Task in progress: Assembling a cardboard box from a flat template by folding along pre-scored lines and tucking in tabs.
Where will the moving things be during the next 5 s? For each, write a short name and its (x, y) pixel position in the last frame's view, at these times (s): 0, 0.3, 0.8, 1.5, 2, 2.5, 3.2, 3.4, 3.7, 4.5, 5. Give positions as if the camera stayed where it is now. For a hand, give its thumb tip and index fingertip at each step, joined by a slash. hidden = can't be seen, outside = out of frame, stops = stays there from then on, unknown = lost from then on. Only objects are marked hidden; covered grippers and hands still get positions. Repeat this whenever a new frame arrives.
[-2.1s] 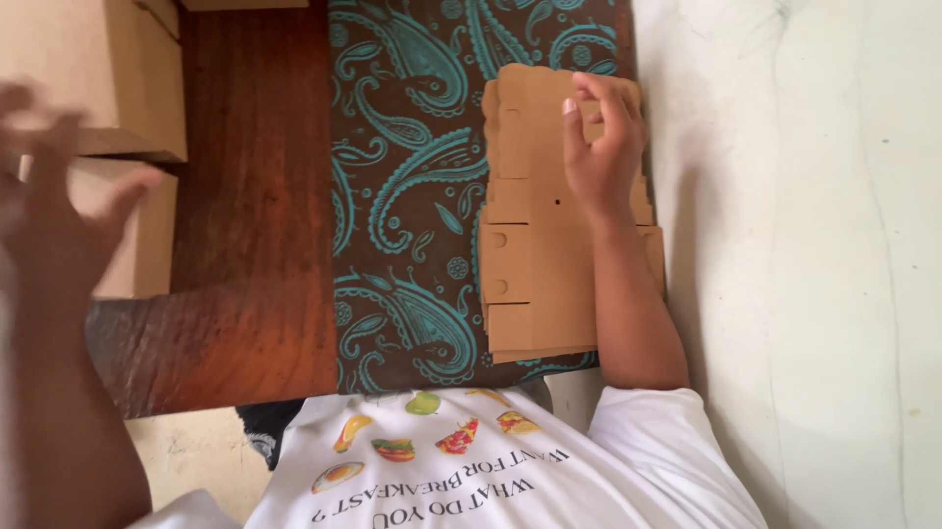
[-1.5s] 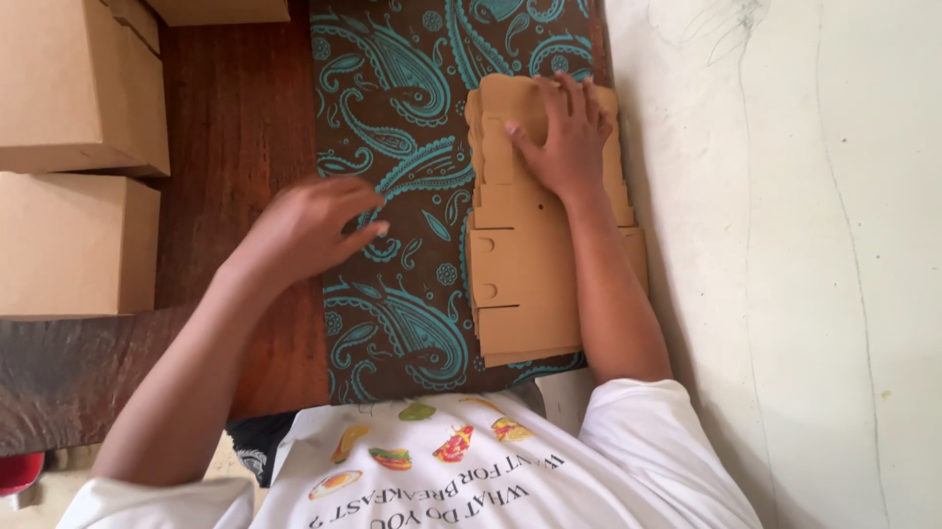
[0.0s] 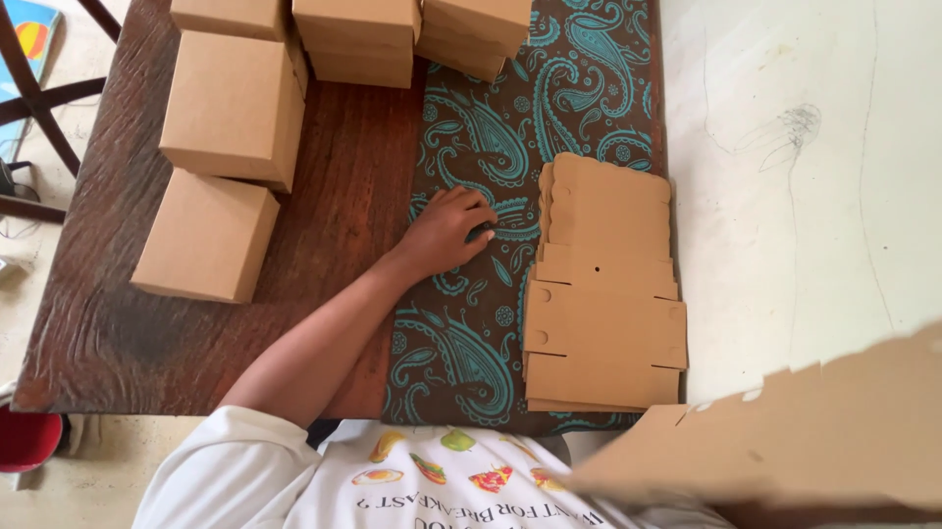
flat scalloped cardboard box template: (802, 433) (799, 309) (545, 236) (480, 240) (473, 243) (473, 244) (472, 252) (474, 253) (473, 254) (482, 221) (472, 229)
left hand: (492, 232)/(493, 226) (489, 216)/(496, 205) (449, 144)/(473, 162) (438, 175)/(422, 106) (455, 180)/(459, 146) (467, 194)/(465, 160) (455, 192)/(444, 152) (450, 185)/(437, 148) (458, 185)/(458, 149) (511, 244)/(493, 195) (513, 241)/(487, 220)
right hand: outside/(911, 329) (885, 261)/(860, 244) (676, 134)/(662, 105) (524, 146)/(518, 122) (523, 151)/(514, 155) (496, 179)/(482, 165) (496, 181)/(495, 172) (512, 183)/(507, 165) (522, 164)/(510, 157) (550, 158)/(532, 153) (480, 210)/(476, 187)

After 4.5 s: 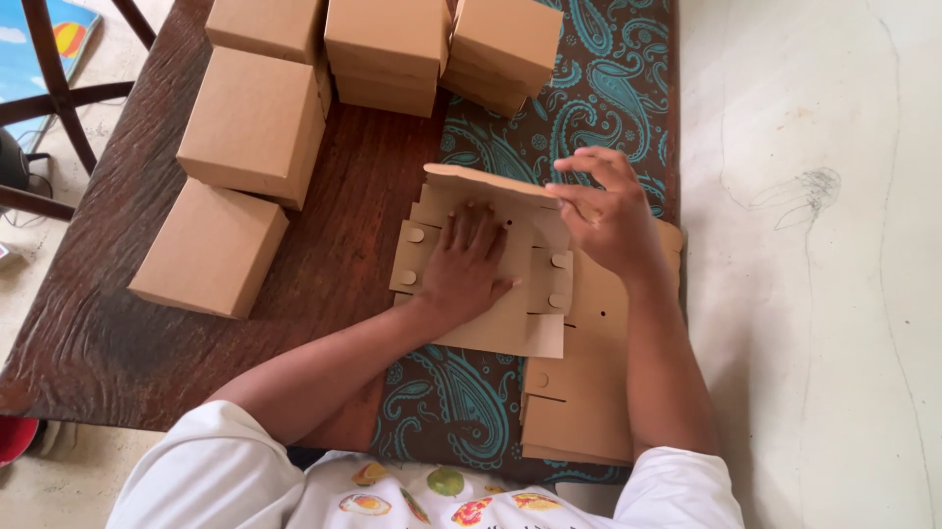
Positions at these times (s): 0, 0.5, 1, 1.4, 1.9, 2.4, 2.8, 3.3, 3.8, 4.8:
flat scalloped cardboard box template: (490, 257) (479, 265) (477, 267) (479, 266) (481, 266) (484, 237) (486, 228) (490, 223) (489, 224) (491, 183)
left hand: (517, 281)/(503, 229) (519, 278)/(494, 254) (522, 279)/(491, 278) (524, 274)/(488, 281) (521, 283)/(485, 281) (481, 228)/(491, 205) (468, 237)/(480, 226) (468, 242)/(475, 224) (469, 246)/(476, 227) (453, 202)/(452, 203)
right hand: (564, 199)/(546, 193) (489, 245)/(487, 221) (447, 219)/(451, 207) (490, 218)/(497, 213) (546, 239)/(554, 229) (472, 385)/(455, 311) (495, 317)/(492, 309) (435, 301)/(463, 261) (518, 309)/(535, 257) (512, 189)/(537, 148)

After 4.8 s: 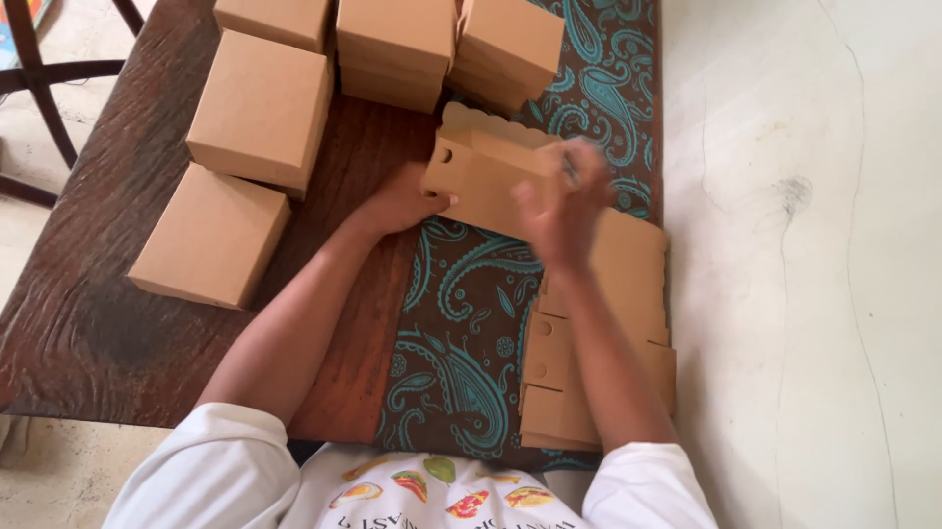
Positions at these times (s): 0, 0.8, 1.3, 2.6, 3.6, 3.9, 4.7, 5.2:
flat scalloped cardboard box template: (497, 179) (494, 182) (507, 182) (476, 250) (473, 265) stops
left hand: (459, 197)/(457, 197) (456, 196)/(452, 192) (450, 200)/(456, 183) (439, 181)/(429, 208) (452, 190)/(445, 148) (452, 190)/(457, 151) (448, 191)/(463, 151) (457, 203)/(460, 171)
right hand: (517, 185)/(544, 147) (490, 234)/(531, 163) (545, 232)/(597, 181) (568, 289)/(516, 258) (544, 187)/(548, 153) (548, 185)/(570, 146) (524, 190)/(540, 157) (524, 197)/(526, 176)

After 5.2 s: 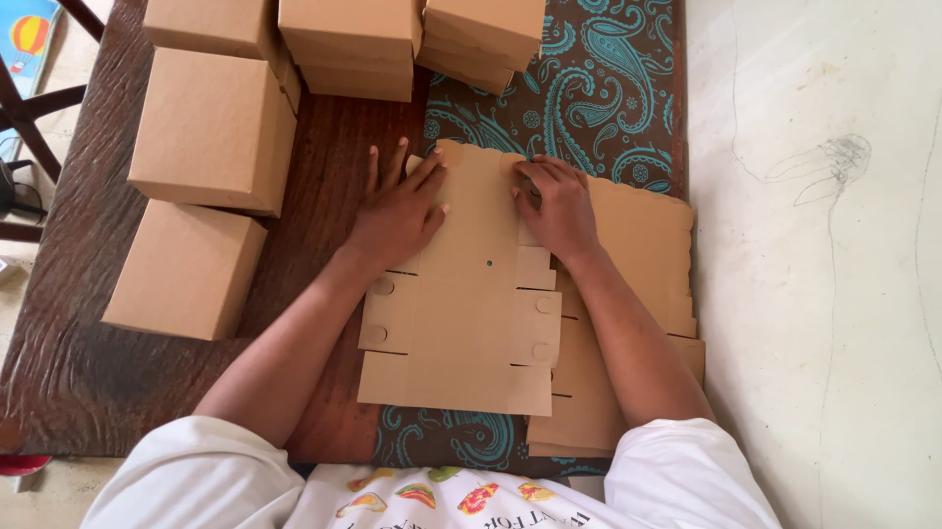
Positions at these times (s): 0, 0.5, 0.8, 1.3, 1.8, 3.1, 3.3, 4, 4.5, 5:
flat scalloped cardboard box template: (465, 276) (464, 279) (464, 276) (470, 261) (468, 256) (469, 247) (479, 236) stops
left hand: (444, 205)/(444, 169) (441, 202)/(436, 158) (434, 196)/(415, 158) (411, 174)/(408, 143) (437, 194)/(444, 188) (427, 192)/(429, 150) (416, 182)/(406, 153) (434, 219)/(433, 184) (446, 239)/(449, 230) (444, 240)/(449, 230)
right hand: (519, 190)/(519, 167) (523, 189)/(524, 165) (532, 187)/(548, 158) (535, 184)/(560, 147) (516, 201)/(501, 195) (528, 198)/(518, 155) (542, 187)/(552, 151) (544, 224)/(557, 186) (518, 239)/(513, 222) (512, 243)/(511, 228)

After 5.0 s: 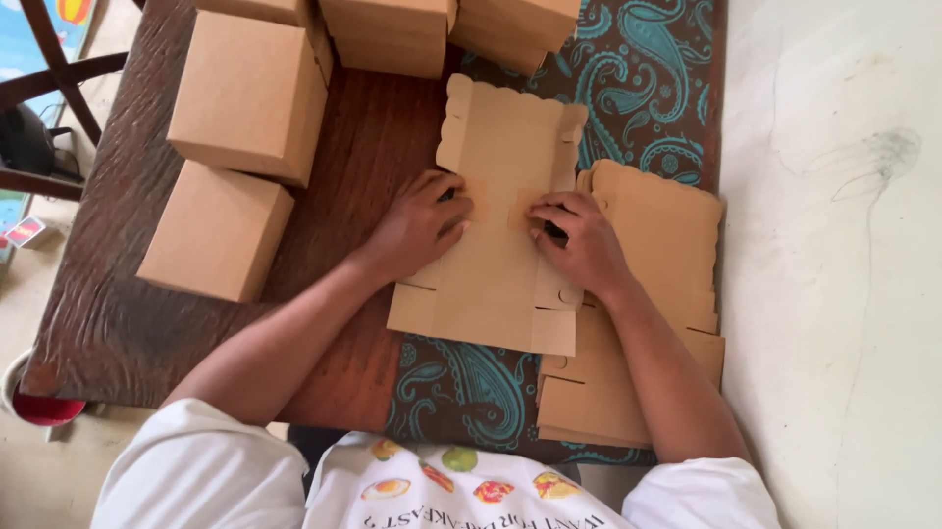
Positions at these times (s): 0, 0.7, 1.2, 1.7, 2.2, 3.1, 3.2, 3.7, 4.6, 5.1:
left hand: (465, 222)/(470, 213) (465, 226)/(479, 207) (433, 210)/(435, 178) (439, 213)/(425, 183) (464, 253)/(457, 250) (447, 285)/(435, 269) (421, 271)/(414, 264) (404, 305)/(412, 275) (444, 333)/(429, 262) (445, 330)/(415, 322)
right hand: (533, 229)/(533, 214) (523, 236)/(527, 207) (572, 235)/(575, 190) (570, 219)/(597, 202) (531, 266)/(524, 254) (534, 299)/(543, 270) (552, 294)/(559, 277) (577, 314)/(554, 282) (524, 351)/(528, 284) (531, 347)/(546, 342)

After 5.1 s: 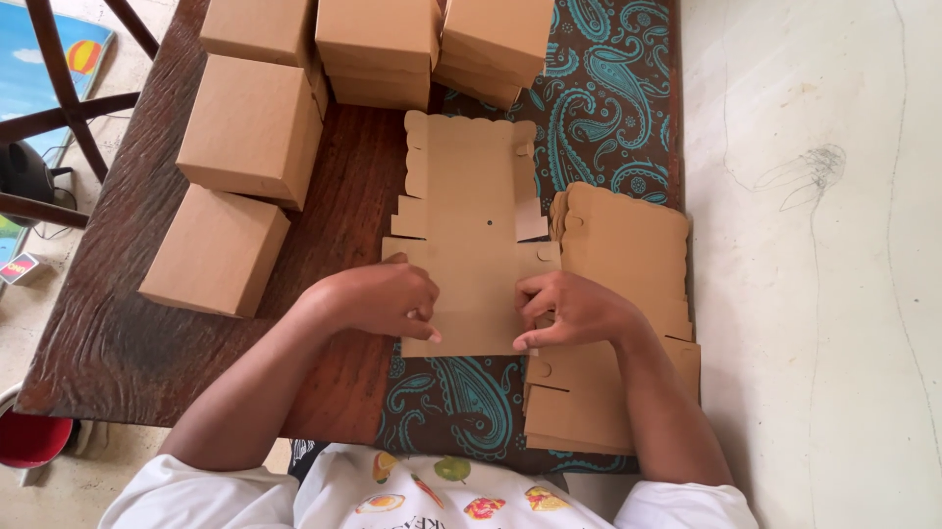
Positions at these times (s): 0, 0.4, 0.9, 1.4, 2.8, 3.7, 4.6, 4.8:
flat scalloped cardboard box template: (469, 235) (467, 238) (473, 258) stops
left hand: (433, 337)/(405, 331) (421, 336)/(398, 335) (414, 332)/(392, 332) (508, 243)/(508, 228) (522, 245)/(528, 225) (522, 216)/(540, 176) stops
right hand: (515, 349)/(529, 344) (523, 320)/(524, 320) (531, 347)/(521, 346) (545, 195)/(551, 186) (535, 172)/(536, 157) (540, 177)/(545, 148) (548, 187)/(538, 162) (542, 186)/(537, 164)

